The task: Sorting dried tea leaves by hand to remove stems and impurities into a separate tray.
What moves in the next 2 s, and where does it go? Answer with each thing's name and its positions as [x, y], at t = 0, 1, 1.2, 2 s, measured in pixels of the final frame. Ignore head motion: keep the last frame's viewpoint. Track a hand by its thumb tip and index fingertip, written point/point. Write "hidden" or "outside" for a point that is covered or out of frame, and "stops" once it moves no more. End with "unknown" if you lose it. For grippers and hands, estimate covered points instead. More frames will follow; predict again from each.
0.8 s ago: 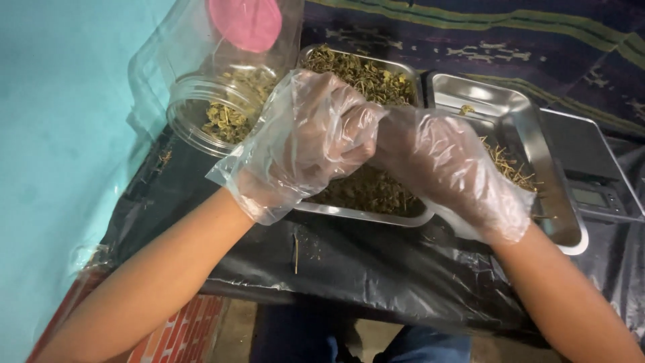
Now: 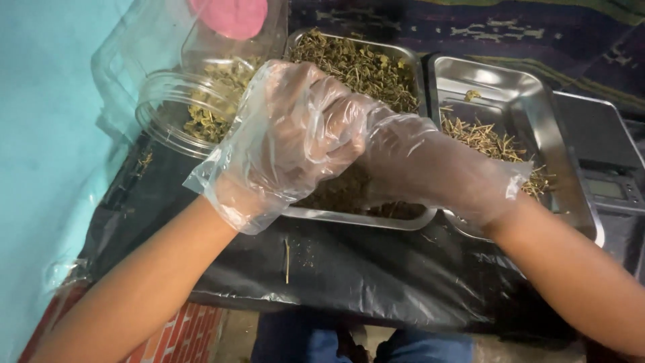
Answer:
left hand: [338, 112]/[344, 107] [354, 133]/[366, 116] [358, 127]/[366, 113] [366, 129]/[369, 116]
right hand: [394, 178]/[367, 109] [395, 108]/[402, 122] [405, 106]/[422, 125] [376, 160]/[383, 167]

